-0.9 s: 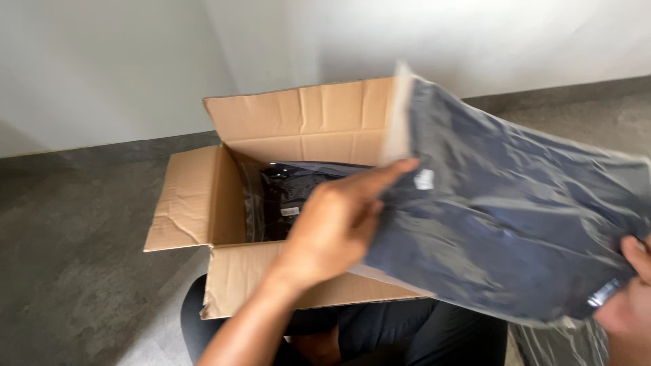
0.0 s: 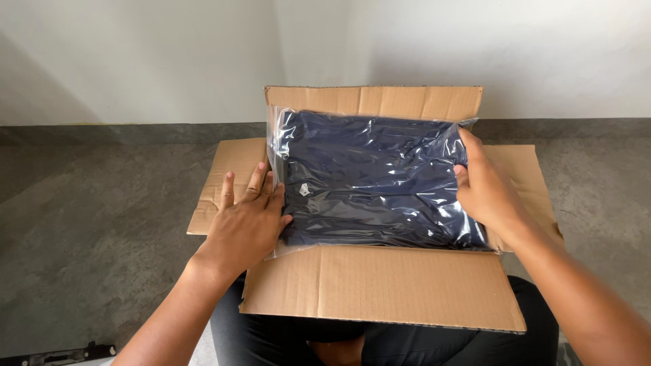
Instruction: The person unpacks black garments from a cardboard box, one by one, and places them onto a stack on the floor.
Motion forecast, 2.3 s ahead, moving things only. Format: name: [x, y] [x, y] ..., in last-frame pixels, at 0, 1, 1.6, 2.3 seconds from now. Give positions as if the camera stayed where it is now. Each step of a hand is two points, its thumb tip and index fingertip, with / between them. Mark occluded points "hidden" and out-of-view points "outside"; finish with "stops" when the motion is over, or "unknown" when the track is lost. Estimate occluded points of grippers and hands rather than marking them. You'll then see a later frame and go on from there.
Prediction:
navy garment in clear plastic bag: [374, 181] [362, 200] [364, 207] [364, 208]
left hand: [292, 219]/[279, 188] [303, 216]/[309, 192] [314, 211]/[302, 207] [332, 207]/[347, 198]
right hand: [457, 173]/[460, 133] [419, 213]/[417, 197] [413, 231]/[418, 210] [397, 228]/[374, 211]

